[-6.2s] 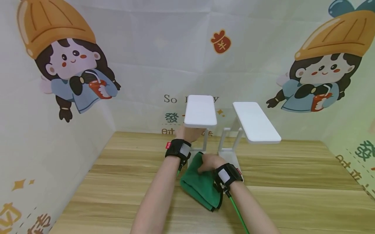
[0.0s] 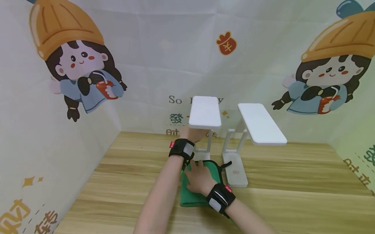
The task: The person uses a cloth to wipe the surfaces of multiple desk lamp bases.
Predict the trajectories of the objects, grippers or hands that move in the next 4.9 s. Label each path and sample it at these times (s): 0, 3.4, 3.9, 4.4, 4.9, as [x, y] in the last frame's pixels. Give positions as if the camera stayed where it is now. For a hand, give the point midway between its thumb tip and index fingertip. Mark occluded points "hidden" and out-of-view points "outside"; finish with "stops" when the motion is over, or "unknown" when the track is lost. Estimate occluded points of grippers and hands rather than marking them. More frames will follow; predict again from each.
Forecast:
green cleaning cloth: [197, 187] hidden hidden [205, 189] [206, 190]

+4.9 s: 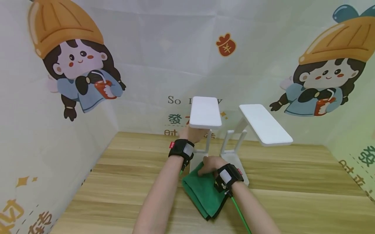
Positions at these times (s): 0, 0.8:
green cleaning cloth: [204, 190] [202, 181]

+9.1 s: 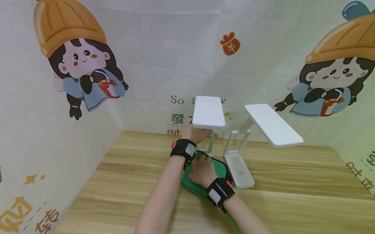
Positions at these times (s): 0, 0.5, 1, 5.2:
left hand: [203, 124] [196, 126] [199, 126] [193, 127]

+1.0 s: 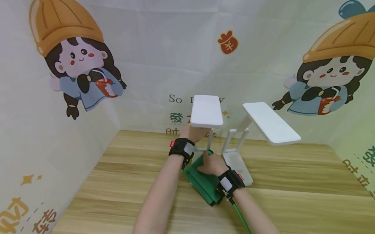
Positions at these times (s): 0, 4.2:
right hand: [195, 157] [181, 170]

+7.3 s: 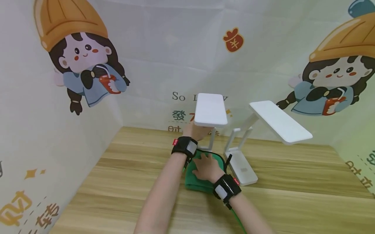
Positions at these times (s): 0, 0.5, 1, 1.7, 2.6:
green cleaning cloth: [202, 175] [201, 181] [201, 185] [205, 177] [206, 189]
right hand: [189, 163] [188, 166] [191, 159] [197, 156] [196, 161]

